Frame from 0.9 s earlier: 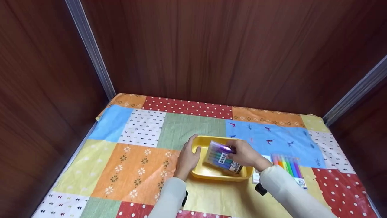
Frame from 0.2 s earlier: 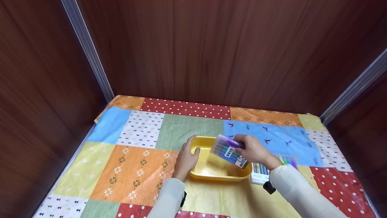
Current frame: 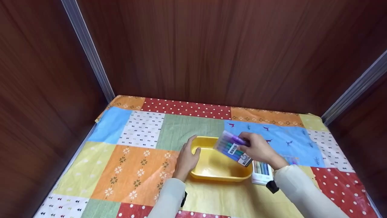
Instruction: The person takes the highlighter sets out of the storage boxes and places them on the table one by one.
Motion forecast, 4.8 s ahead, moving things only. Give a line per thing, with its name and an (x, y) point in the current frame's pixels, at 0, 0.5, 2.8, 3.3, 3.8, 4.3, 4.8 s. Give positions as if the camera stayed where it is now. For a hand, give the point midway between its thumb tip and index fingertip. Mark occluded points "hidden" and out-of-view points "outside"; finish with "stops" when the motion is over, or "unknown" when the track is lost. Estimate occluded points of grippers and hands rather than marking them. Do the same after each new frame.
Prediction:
clear pack of blue and purple highlighters: (235, 149) (246, 142) (309, 152) (317, 165) (315, 171) (315, 173) hidden
right hand: (239, 143) (252, 137) (320, 149) (330, 160) (329, 167) (329, 169) unknown

